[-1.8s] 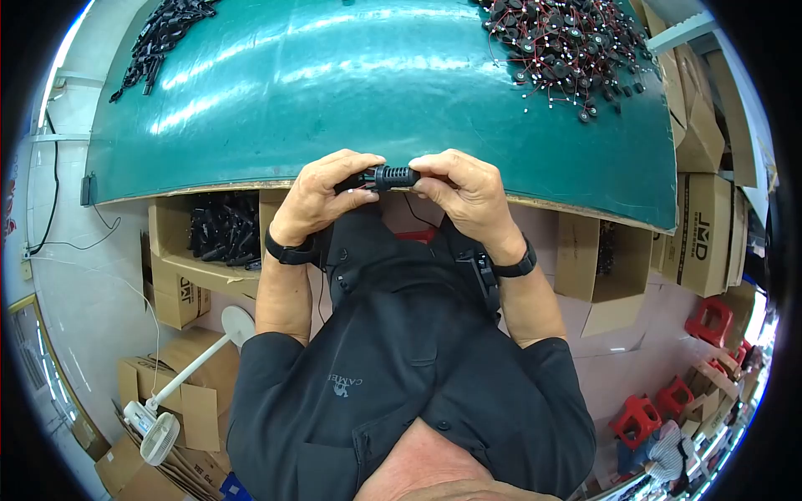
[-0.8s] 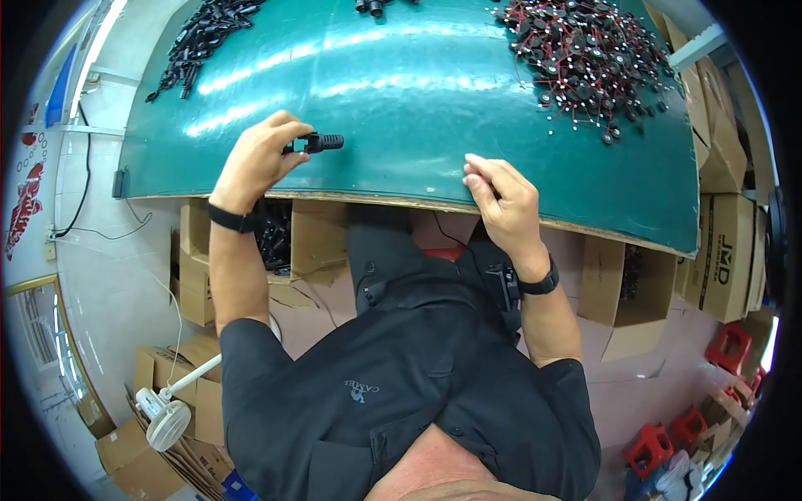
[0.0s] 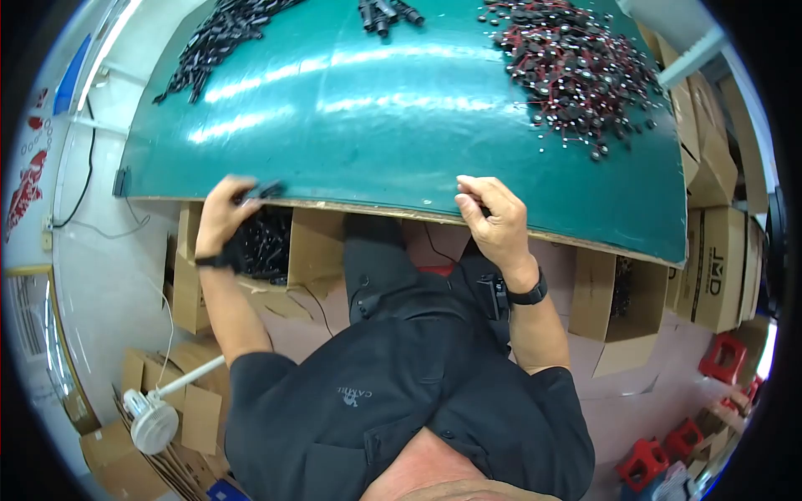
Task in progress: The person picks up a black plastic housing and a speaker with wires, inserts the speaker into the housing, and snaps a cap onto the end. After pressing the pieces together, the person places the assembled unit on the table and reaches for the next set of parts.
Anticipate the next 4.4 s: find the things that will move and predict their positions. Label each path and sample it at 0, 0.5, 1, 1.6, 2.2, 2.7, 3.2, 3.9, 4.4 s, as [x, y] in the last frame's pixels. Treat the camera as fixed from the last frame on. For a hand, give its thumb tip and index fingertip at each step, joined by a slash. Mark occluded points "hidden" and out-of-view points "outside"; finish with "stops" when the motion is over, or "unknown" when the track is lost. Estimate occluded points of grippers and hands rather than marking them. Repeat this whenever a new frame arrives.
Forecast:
black plastic housing: [367, 15] [367, 15] [364, 10] [345, 90] [331, 118] [360, 134] [381, 141] [372, 154] [368, 157]
black plastic housing: [381, 23] [381, 23] [382, 58] [385, 111] stops
black plastic housing: [383, 6] [383, 6] [382, 37] [380, 84] stops
black plastic housing: [407, 11] [407, 11] [411, 27] [402, 77] stops
small round speaker with red wires: hidden hidden hidden [598, 153] [581, 175] [575, 175] [542, 178] [516, 183] [519, 185]
left hand: [255, 205]/[251, 184] [325, 89]/[325, 62] [417, 28]/[407, 15] [372, 91]/[373, 71] [345, 137]/[357, 118] [362, 144]/[369, 123] [387, 144]/[389, 126] [373, 164]/[372, 139] [363, 161]/[364, 138]
right hand: [463, 193]/[463, 179] [466, 183]/[466, 171] [471, 179]/[471, 165] [585, 149]/[594, 140] [575, 170]/[579, 162] [569, 170]/[570, 160] [537, 181]/[532, 169] [510, 187]/[515, 175] [516, 187]/[519, 172]

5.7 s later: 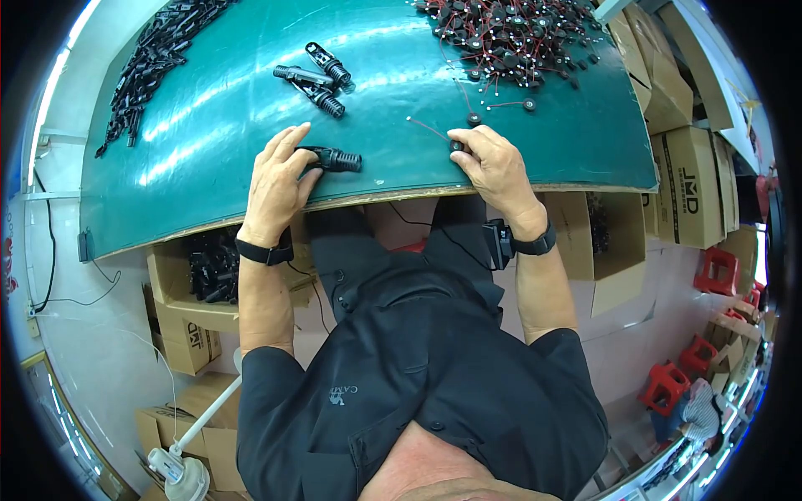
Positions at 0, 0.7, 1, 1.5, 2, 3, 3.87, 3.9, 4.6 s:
black plastic housing: [326, 159] [324, 169] [316, 174] [317, 179] [322, 181] [342, 184] stops
small round speaker with red wires: [457, 147] [421, 169] [401, 197] [383, 199] [380, 193] [386, 177] stops
left hand: [312, 170]/[316, 152] [325, 184]/[320, 154] [323, 187]/[315, 157] [325, 188]/[318, 159] [325, 189]/[320, 160] [337, 200]/[339, 168] stops
right hand: [457, 153]/[453, 135] [419, 179]/[413, 153] [399, 207]/[393, 180] [382, 208]/[378, 186] [377, 202]/[373, 181] [384, 186]/[381, 168] [388, 181]/[378, 162] [388, 182]/[378, 162] [392, 179]/[385, 167]

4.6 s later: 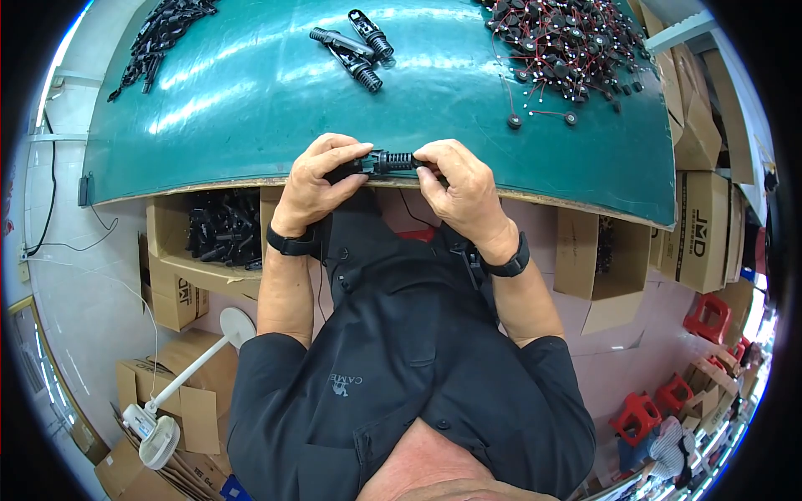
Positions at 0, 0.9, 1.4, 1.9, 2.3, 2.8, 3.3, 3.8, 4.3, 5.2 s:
black plastic housing: [373, 163] [373, 163] [376, 167] [380, 168] [383, 168] [383, 171] [380, 169] [303, 122] [225, 168] hidden
black plastic housing: [342, 43] [342, 43] [342, 43] [342, 43] [342, 43] [342, 43] [342, 43] [342, 43] [342, 43] [371, 65]
left hand: [360, 179]/[371, 146] [360, 181]/[369, 148] [363, 183]/[374, 151] [367, 184]/[378, 151] [367, 184]/[380, 151] [368, 187]/[382, 155] [364, 187]/[380, 152] [288, 134]/[301, 112] [220, 184]/[216, 162] [363, 80]/[384, 54]
right hand: [424, 168]/[419, 154] [419, 171]/[421, 156] [418, 167]/[416, 156] [421, 167]/[421, 156] [424, 168]/[425, 156] [433, 175]/[426, 157] [427, 176]/[421, 160] [424, 175]/[421, 150] [435, 178]/[434, 155] [510, 136]/[513, 124]

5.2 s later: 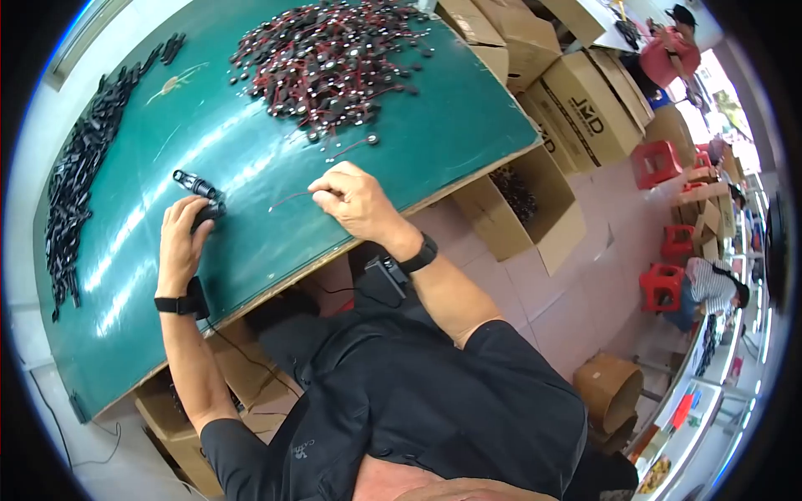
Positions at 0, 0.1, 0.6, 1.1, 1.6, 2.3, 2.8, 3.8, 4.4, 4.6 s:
black plastic housing: [204, 218] [198, 218] [184, 231] [231, 228] [243, 246] [254, 228] [242, 250] [237, 261] [235, 265] [229, 267]
black plastic housing: [208, 209] [202, 205] [198, 218] [208, 239] [207, 245] [192, 230] [176, 235] stops
small round speaker with red wires: [321, 190] [324, 192] [324, 187] [320, 190] [320, 190] [320, 190] [324, 189] [290, 214] stops
left hand: [205, 229]/[205, 201] [202, 230]/[201, 202] [186, 237]/[177, 209] [224, 257]/[204, 229] [223, 260]/[208, 239] [195, 227]/[174, 204] [240, 269]/[231, 240] [242, 275]/[228, 248] [243, 276]/[223, 252] [238, 278]/[219, 254]
right hand: [318, 200]/[315, 189] [320, 198]/[317, 189] [321, 200]/[322, 186] [241, 235]/[235, 210] [242, 264]/[239, 242] [259, 233]/[260, 219] [323, 189]/[325, 173] [284, 227]/[278, 213] [290, 219]/[281, 205] [292, 219]/[284, 207]

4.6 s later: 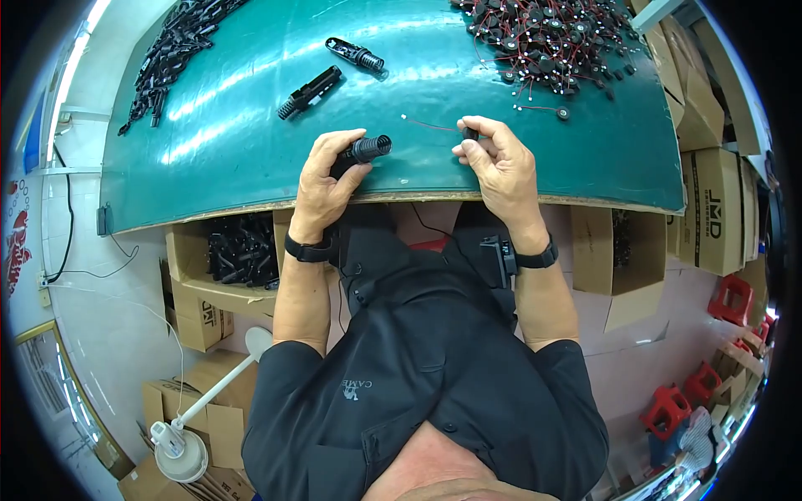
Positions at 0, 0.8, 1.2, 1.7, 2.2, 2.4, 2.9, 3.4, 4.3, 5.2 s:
black plastic housing: [360, 152] [365, 147] [364, 152] [373, 153] [377, 154] [377, 154] [377, 156] [376, 162] [377, 162] [353, 139]
small round speaker with red wires: [470, 134] [471, 134] [456, 149] [431, 152] [420, 152] [416, 151] [419, 154] [419, 158] [420, 158] hidden
left hand: [368, 167]/[362, 133] [365, 167]/[359, 135] [365, 171]/[356, 138] [368, 173]/[363, 139] [371, 174]/[369, 138] [371, 173]/[370, 137] [375, 178]/[371, 146] [378, 183]/[375, 150] [381, 184]/[379, 152] [332, 153]/[343, 132]
right hand: [465, 141]/[462, 124] [468, 139]/[468, 119] [460, 157]/[458, 142] [443, 167]/[432, 151] [434, 165]/[422, 150] [427, 163]/[418, 149] [424, 165]/[418, 143] [418, 170]/[415, 151] [423, 164]/[413, 147] [423, 172]/[418, 148]

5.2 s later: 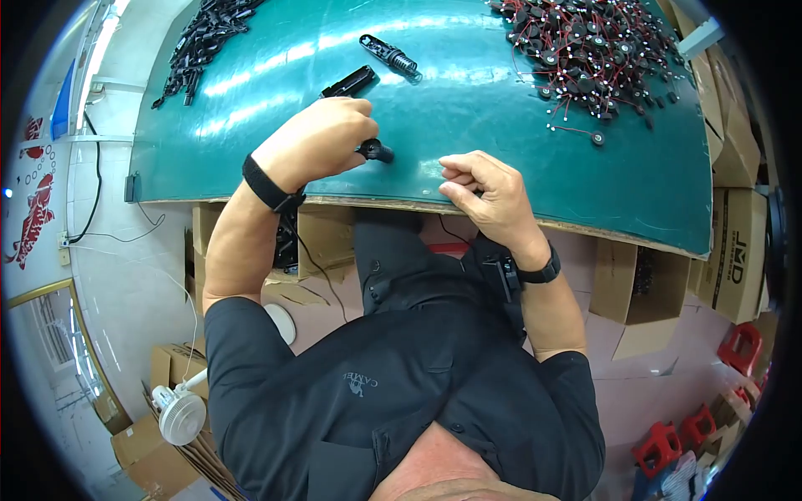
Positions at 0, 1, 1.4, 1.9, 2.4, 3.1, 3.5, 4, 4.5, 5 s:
black plastic housing: [373, 150] [209, 161] [209, 161] [201, 142] hidden hidden hidden hidden hidden hidden
black plastic housing: [350, 84] [350, 84] [343, 107] [345, 107] [345, 107] [336, 129] [335, 141] [340, 133] [381, 156] [381, 162]
small round speaker with red wires: [598, 139] [602, 142] [590, 153] [577, 157] [551, 143] [517, 149] [523, 149] [517, 147] [501, 155] [449, 195]
left hand: [355, 157]/[368, 137] [307, 124]/[295, 94] [325, 120]/[316, 95] [209, 156]/[203, 149] [206, 208]/[204, 203] [317, 131]/[334, 110] [349, 146]/[353, 114] [337, 153]/[340, 117] [380, 174]/[379, 140] [385, 177]/[380, 145]
right hand: [445, 187]/[442, 163] [589, 139]/[603, 128] [582, 150]/[589, 140] [566, 154]/[574, 147] [546, 141]/[545, 130] [512, 147]/[514, 139] [513, 150]/[519, 142] [513, 148]/[511, 142] [484, 164]/[498, 146] [441, 196]/[450, 181]

